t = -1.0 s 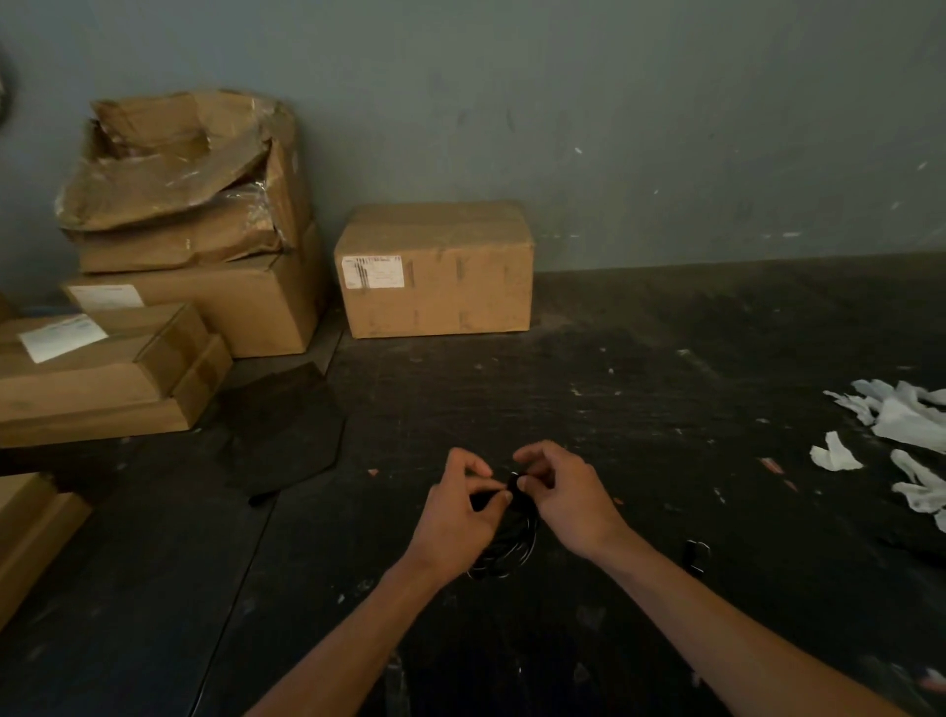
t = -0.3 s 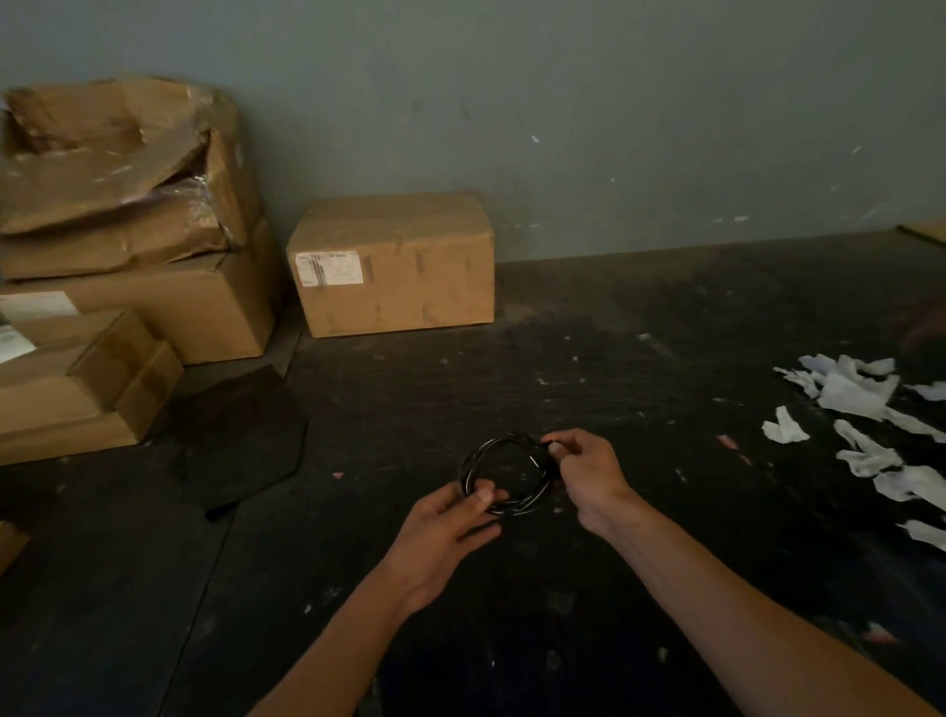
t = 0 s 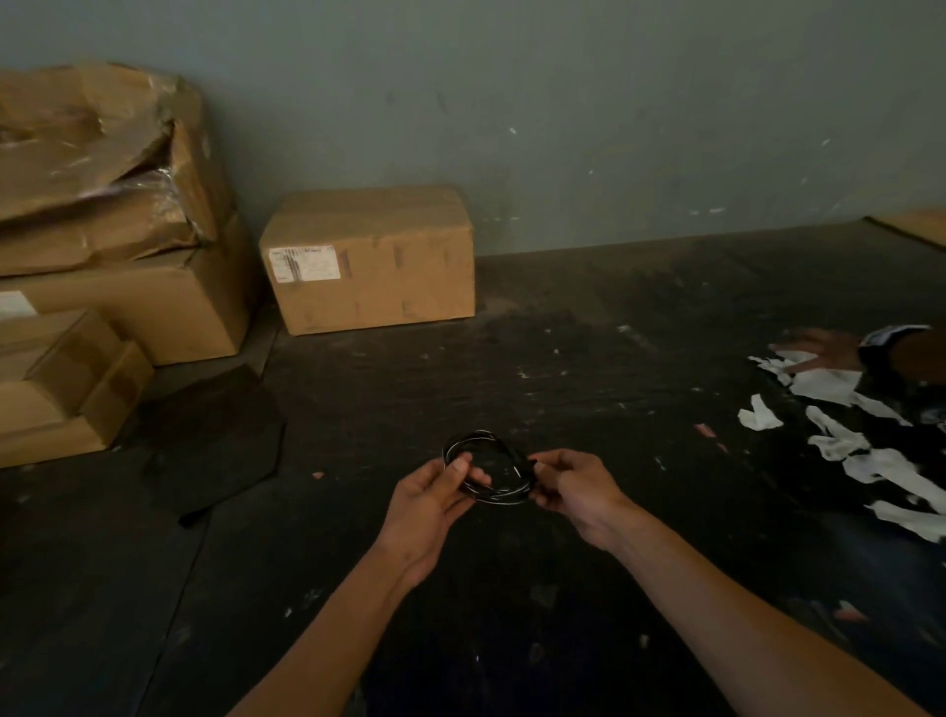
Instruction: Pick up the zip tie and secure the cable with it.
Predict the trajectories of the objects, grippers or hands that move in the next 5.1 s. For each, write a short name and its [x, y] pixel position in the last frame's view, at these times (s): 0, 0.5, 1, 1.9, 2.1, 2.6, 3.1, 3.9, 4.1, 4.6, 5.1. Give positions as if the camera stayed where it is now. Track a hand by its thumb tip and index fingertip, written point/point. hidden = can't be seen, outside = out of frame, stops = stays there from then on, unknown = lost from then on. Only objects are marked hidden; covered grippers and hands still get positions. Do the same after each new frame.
coiled black cable: [489, 469] [457, 523] [434, 523] [394, 487] [398, 478] [400, 465] [436, 489] [421, 497] [414, 491] [429, 496] [434, 504]
black cable tie with metal buckle: [634, 525] [633, 524] [489, 460] [397, 450] [419, 466] [442, 482] [425, 459] [413, 463] [415, 460] [426, 476] [430, 484]
left hand: [463, 467]/[472, 456] [447, 485]/[451, 469] [432, 472]/[458, 477] [391, 432]/[407, 454] [409, 440]/[423, 462] [399, 446]/[403, 422] [423, 470]/[420, 431] [425, 483]/[420, 462] [424, 484]/[426, 458] [430, 492]/[443, 473] [429, 500]/[443, 487]
right hand: [539, 469]/[525, 462] [626, 534]/[635, 511] [493, 478]/[488, 450] [430, 450]/[428, 460] [427, 461]/[427, 476] [446, 481]/[447, 471] [433, 471]/[453, 458] [442, 476]/[437, 465] [443, 484]/[430, 457] [442, 475]/[438, 469] [441, 476]/[430, 443]

